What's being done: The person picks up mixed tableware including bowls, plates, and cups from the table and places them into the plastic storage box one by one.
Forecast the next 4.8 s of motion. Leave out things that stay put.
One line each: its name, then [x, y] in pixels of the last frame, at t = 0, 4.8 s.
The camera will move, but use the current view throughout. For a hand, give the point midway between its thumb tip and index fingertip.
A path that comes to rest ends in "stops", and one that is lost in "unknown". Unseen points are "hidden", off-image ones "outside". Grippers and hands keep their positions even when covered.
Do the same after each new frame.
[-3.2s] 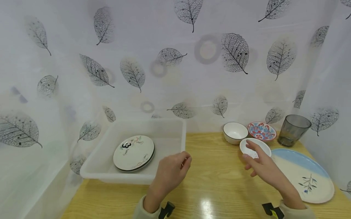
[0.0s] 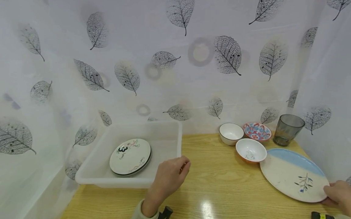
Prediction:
left hand: [190, 166] [229, 166]

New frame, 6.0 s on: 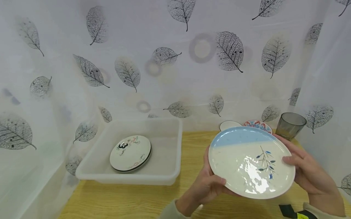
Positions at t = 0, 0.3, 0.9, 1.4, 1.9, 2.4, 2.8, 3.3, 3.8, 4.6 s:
blue and cream plate with sprig pattern: [252, 162] [244, 160] [227, 164] [215, 160] [199, 149] [180, 138] [170, 132] [157, 125] [153, 118] [145, 119]
left hand: [219, 161] [210, 157] [194, 150] [184, 147] [169, 140] [151, 135] [141, 132] [132, 124] [130, 115] [126, 117]
right hand: [278, 146] [273, 146] [263, 152] [256, 156] [243, 161] [227, 166] [214, 171] [202, 173] [189, 169] [179, 161]

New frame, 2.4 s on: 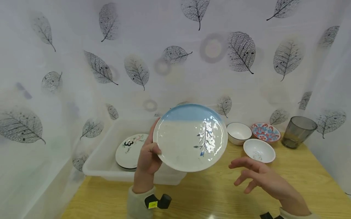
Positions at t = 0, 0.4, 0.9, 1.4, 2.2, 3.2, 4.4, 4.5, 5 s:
blue and cream plate with sprig pattern: [190, 137] [180, 132] [166, 124] [162, 117] [153, 117] [146, 125] [142, 137] [141, 138] [138, 140]
left hand: [161, 134] [151, 131] [142, 122] [139, 113] [134, 115] [128, 120] [127, 128] [126, 129] [123, 130]
right hand: [237, 168] [224, 172] [211, 174] [197, 169] [187, 162] [185, 159] stops

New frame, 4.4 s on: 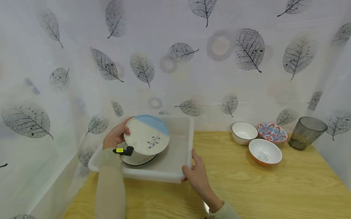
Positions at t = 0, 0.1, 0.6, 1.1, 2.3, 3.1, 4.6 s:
blue and cream plate with sprig pattern: [146, 135] [146, 135] [142, 137] [142, 138] [142, 138] [138, 141] [138, 143]
left hand: [132, 126] [131, 126] [128, 127] [128, 128] [127, 129] [121, 131] [122, 139]

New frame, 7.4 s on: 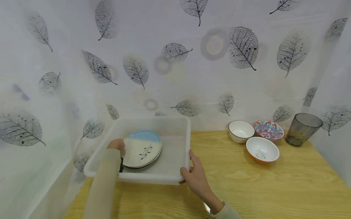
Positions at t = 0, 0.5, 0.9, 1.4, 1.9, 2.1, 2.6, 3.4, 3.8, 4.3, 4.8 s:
right hand: [185, 159] [185, 158] [185, 158] [185, 158] [187, 159] [193, 159] [211, 161] [258, 142] [282, 140] [297, 146] [302, 151]

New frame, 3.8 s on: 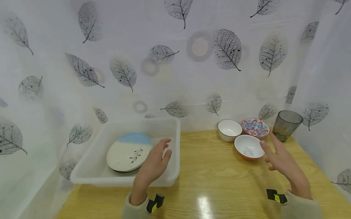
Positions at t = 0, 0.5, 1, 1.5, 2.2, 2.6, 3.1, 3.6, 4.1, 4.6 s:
left hand: [170, 146] [170, 146] [170, 146] [170, 147] [173, 149] [173, 149] [175, 149] [176, 150] [186, 154] [197, 160]
right hand: [266, 136] [280, 141] [285, 147] [280, 150] [266, 149] [259, 147] [258, 148] [258, 150] stops

